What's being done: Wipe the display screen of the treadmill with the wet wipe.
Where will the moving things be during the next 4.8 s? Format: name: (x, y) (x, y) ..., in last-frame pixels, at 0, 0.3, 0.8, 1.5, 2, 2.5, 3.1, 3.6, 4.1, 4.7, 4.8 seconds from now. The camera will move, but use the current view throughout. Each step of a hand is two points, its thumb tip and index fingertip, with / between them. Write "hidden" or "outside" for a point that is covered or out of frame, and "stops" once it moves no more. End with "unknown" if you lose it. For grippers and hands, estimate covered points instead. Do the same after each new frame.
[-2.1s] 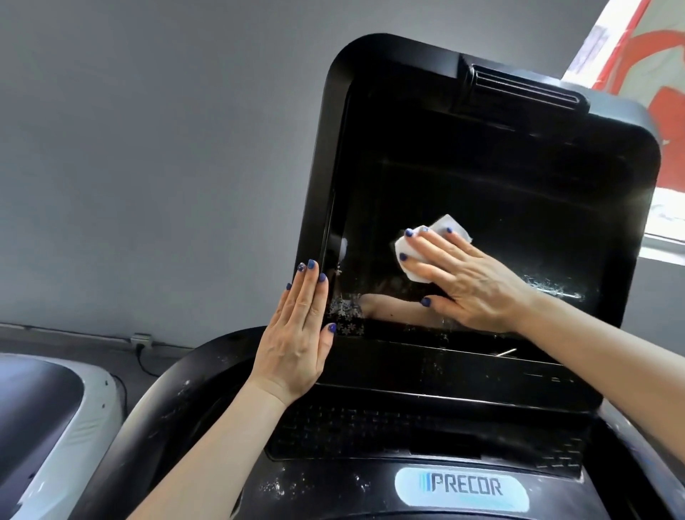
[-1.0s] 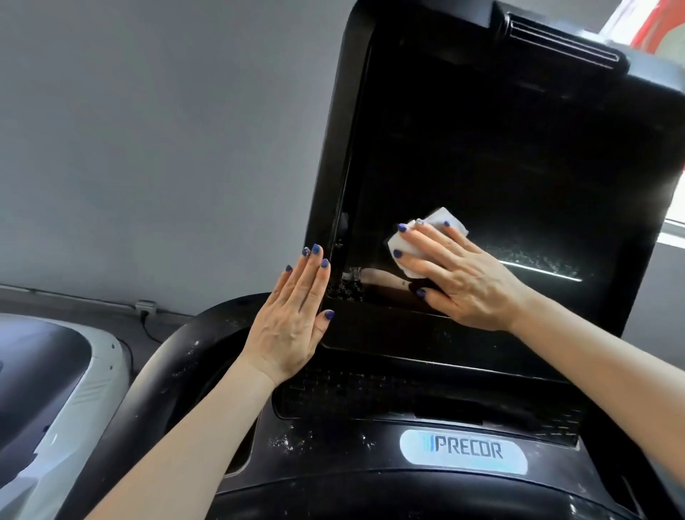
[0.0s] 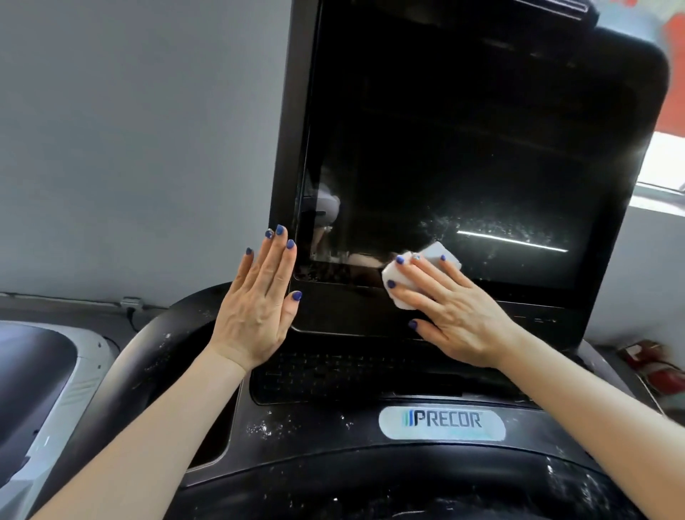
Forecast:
white wet wipe: (421, 273) (428, 268) (449, 217) (484, 244) (502, 187) (508, 195) (525, 256) (517, 276) (561, 215) (581, 237) (576, 256)
left hand: (294, 284)/(285, 237) (335, 288)/(328, 240) (336, 289)/(333, 243) (375, 302)/(383, 259) (375, 302)/(383, 258) (374, 302)/(381, 258) (376, 301)/(382, 258) (396, 309)/(409, 268) stops
right hand: (411, 316)/(389, 277) (404, 305)/(400, 258) (416, 251)/(420, 205) (456, 282)/(456, 234) (478, 225)/(473, 178) (476, 231)/(479, 187) (489, 288)/(498, 244) (485, 308)/(491, 264) (534, 249)/(530, 208) (545, 272)/(553, 227) (542, 293)/(549, 246)

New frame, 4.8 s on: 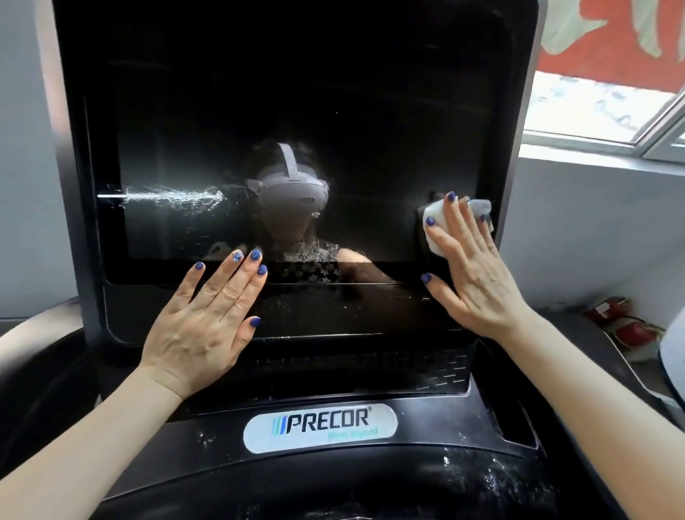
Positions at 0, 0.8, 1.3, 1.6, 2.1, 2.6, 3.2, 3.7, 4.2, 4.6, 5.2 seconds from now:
white wet wipe: (457, 224) (384, 253) (422, 204) (460, 267) (435, 293) (411, 280) (397, 261) (344, 293) (299, 309) (298, 225) (299, 279)
left hand: (252, 304)/(255, 257) (252, 304)/(254, 257) (253, 304)/(255, 257) (253, 303)/(255, 256) (245, 303)/(247, 257) (225, 327)/(222, 279) (208, 342)/(201, 288) (194, 344)/(181, 290) (194, 344)/(181, 291) (149, 357)/(133, 301) (147, 359)/(135, 304)
right hand: (426, 269)/(430, 214) (383, 309)/(357, 263) (414, 257)/(396, 210) (471, 307)/(437, 277) (449, 349)/(413, 312) (391, 343)/(385, 291) (378, 302)/(387, 249) (349, 344)/(322, 294) (284, 376)/(279, 310) (280, 281)/(282, 220) (297, 333)/(277, 274)

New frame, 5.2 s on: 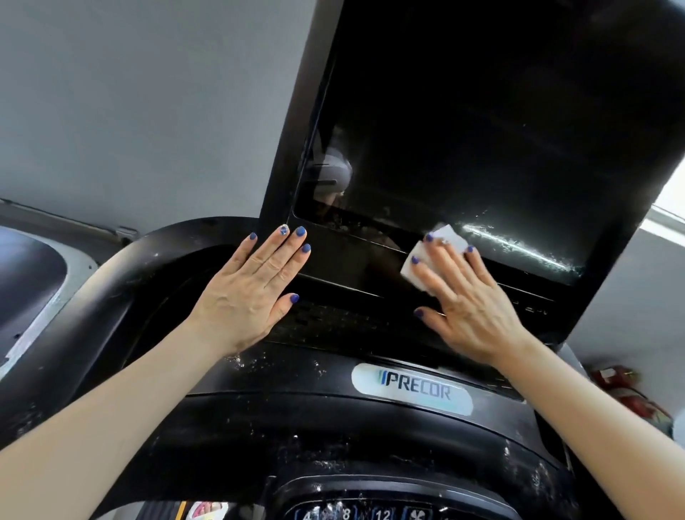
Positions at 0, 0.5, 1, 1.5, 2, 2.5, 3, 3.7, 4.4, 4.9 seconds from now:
white wet wipe: (435, 258) (357, 280) (363, 179) (339, 177) (328, 257) (300, 272) (379, 299) (424, 307) (444, 313) (496, 328)
left hand: (293, 287)/(302, 239) (279, 292)/(289, 244) (274, 295)/(283, 246) (267, 301)/(268, 249) (262, 301)/(265, 250) (243, 297)/(257, 249) (265, 303)/(283, 260) (316, 314)/(340, 275) (357, 325)/(383, 289) (375, 323)/(397, 286)
right hand: (417, 304)/(416, 249) (343, 335)/(334, 279) (326, 235)/(341, 172) (322, 232)/(316, 173) (326, 309)/(303, 262) (304, 315)/(277, 278) (378, 335)/(359, 296) (416, 345)/(402, 304) (435, 349)/(422, 311) (498, 355)/(479, 328)

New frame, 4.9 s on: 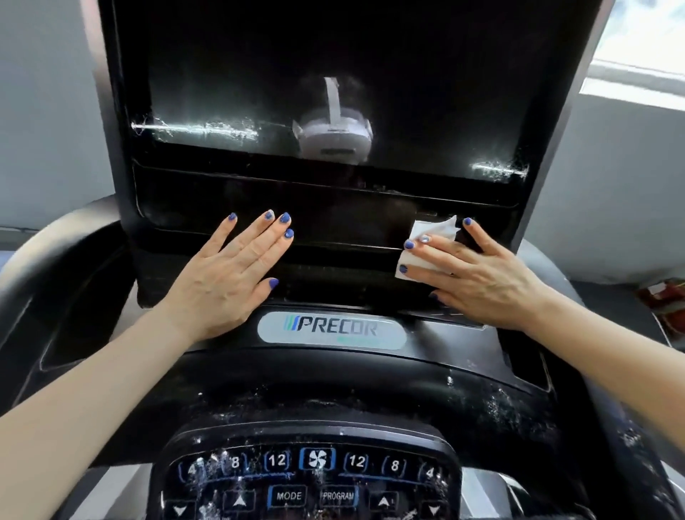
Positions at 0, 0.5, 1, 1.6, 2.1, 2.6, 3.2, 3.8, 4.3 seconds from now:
white wet wipe: (426, 250) (439, 251) (503, 254) (524, 221) (548, 150) (564, 126) (563, 93) (594, 27) outside
left hand: (274, 268)/(285, 223) (310, 271)/(321, 224) (383, 263)/(403, 218) (427, 240)/(450, 199) (426, 242)/(453, 198) (427, 242)/(453, 198) (477, 146)/(514, 89) (460, 138)/(478, 80) (494, 31)/outside
right hand: (435, 280)/(403, 254) (437, 291)/(417, 254) (483, 287)/(489, 241) (491, 241)/(522, 199) (512, 169)/(546, 128) (549, 143)/(583, 101) (569, 95)/(603, 64) (572, 52)/outside (564, 15)/outside

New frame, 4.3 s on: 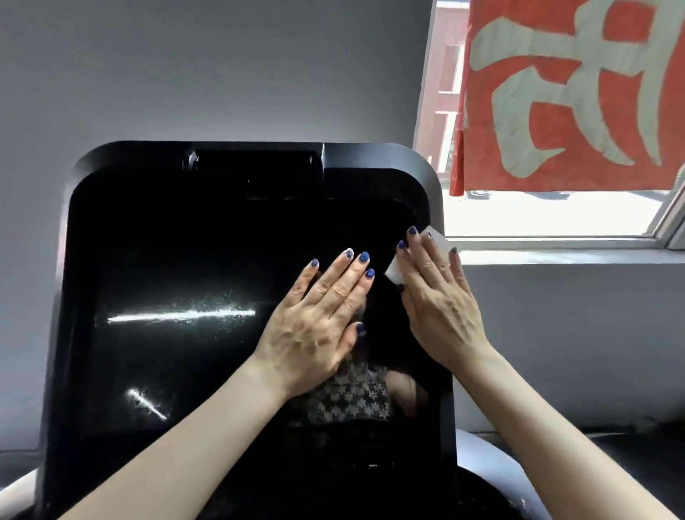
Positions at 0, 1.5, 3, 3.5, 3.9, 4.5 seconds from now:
white wet wipe: (420, 256) (387, 149) (349, 158) (358, 155) (349, 166) (338, 167)
left hand: (353, 315)/(361, 267) (325, 218)/(318, 163) (299, 190)/(302, 145) (349, 159)/(354, 141) (329, 170)/(345, 174) (317, 178)/(338, 156)
right hand: (414, 283)/(408, 242) (390, 152)/(386, 133) (364, 162)/(353, 131) (408, 147)/(395, 132) (403, 150)/(397, 148) (402, 153)/(397, 152)

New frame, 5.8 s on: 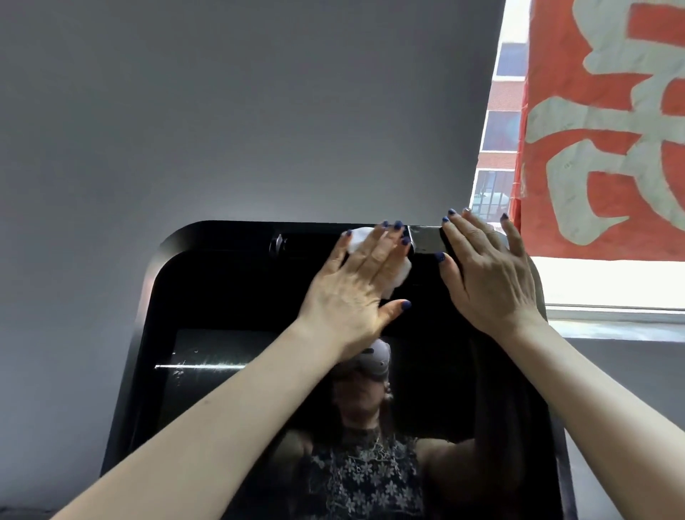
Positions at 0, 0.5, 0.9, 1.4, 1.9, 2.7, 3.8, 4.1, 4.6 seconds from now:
white wet wipe: (378, 257) (364, 239) (377, 228) (313, 223) (300, 245) (287, 257) (260, 222) (230, 246) (219, 220)
left hand: (404, 296)/(398, 233) (372, 237)/(369, 237) (404, 235)/(396, 214) (348, 239)/(337, 209) (328, 298)/(320, 237) (317, 312)/(307, 256) (293, 235)/(276, 206) (269, 294)/(250, 229) (249, 223)/(235, 208)
right hand: (446, 250)/(451, 221) (435, 235)/(428, 218) (441, 239)/(433, 229) (444, 241)/(433, 231) (437, 244)/(433, 227) (370, 219)/(368, 207) (347, 217)/(352, 212) (344, 221)/(349, 213) (291, 219)/(301, 209)

